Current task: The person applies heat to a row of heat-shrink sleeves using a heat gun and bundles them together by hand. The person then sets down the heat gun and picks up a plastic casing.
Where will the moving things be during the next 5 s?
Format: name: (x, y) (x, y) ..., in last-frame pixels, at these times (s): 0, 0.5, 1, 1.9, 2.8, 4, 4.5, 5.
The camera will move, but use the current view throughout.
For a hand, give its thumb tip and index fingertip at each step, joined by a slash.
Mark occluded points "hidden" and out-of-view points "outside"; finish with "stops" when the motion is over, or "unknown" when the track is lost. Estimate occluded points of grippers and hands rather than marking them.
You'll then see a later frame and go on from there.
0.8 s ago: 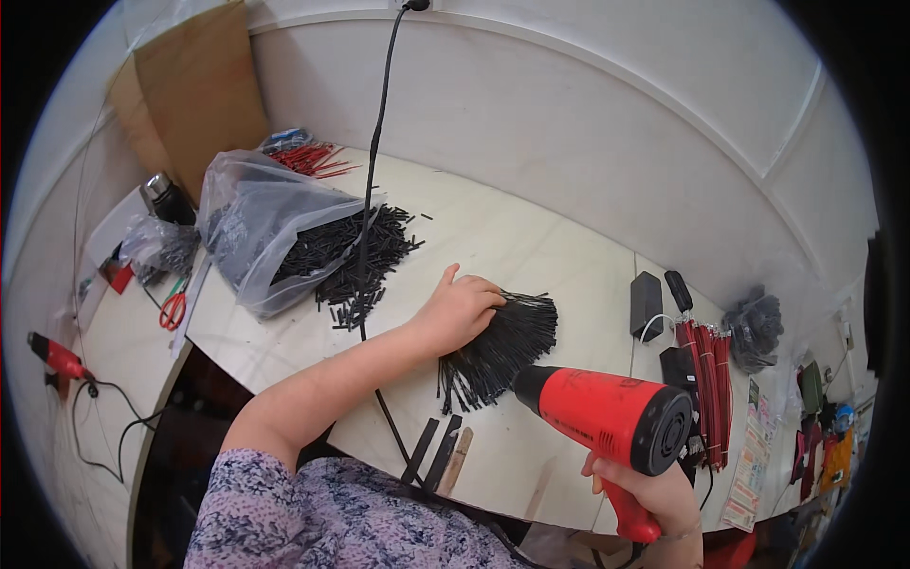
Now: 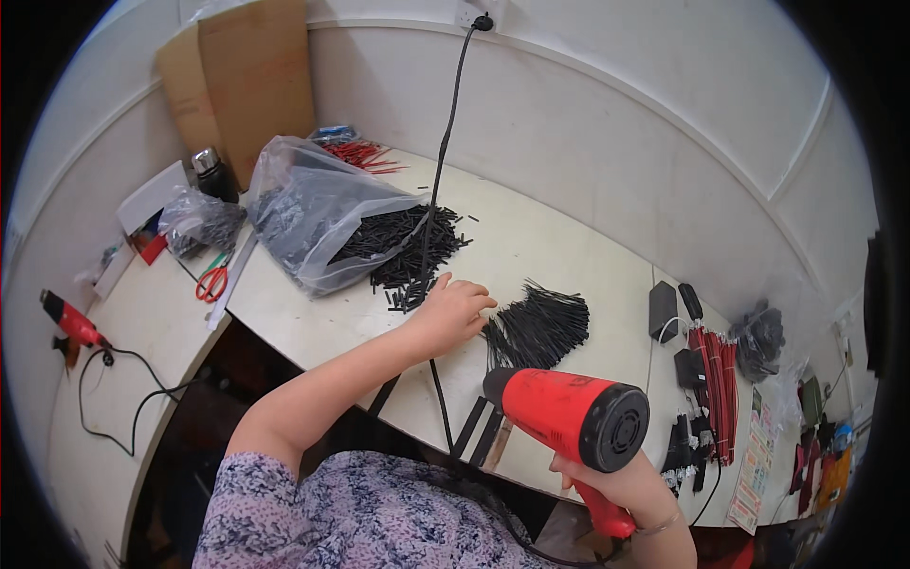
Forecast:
red and black heat gun: (572, 418) (642, 402) (661, 306) (683, 348) (711, 304) (628, 242) (395, 235) (130, 261)
left hand: (482, 320)/(489, 307) (485, 329)/(493, 316) (485, 330)/(494, 317) (557, 414)/(564, 402) (615, 344)/(616, 282) (596, 303)/(580, 256) (388, 330)/(362, 256) (170, 294)/(142, 283)
right hand: (555, 471)/(560, 444) (621, 440)/(619, 423) (637, 333)/(634, 331) (645, 362)/(613, 346) (577, 432)/(585, 408) (578, 436)/(576, 422) (582, 431)/(581, 417) (587, 424)/(586, 412)

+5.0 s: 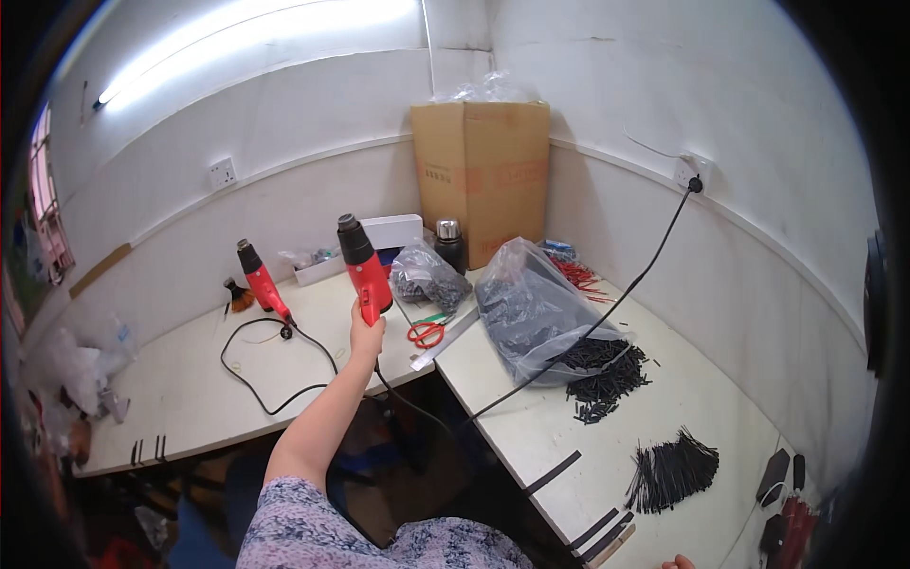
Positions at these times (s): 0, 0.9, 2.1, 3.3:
red and black heat gun: (367, 277) (372, 277) (458, 295) (458, 295)
black oblong plastic casing: (799, 471) (799, 471) (797, 477) (814, 441)
left hand: (382, 321)/(358, 297) (371, 301)/(353, 291) (654, 461)/(667, 458) (662, 469)/(673, 464)
right hand: (673, 565)/(677, 556) outside/(674, 564) (802, 484)/(808, 483) (826, 450)/(813, 455)

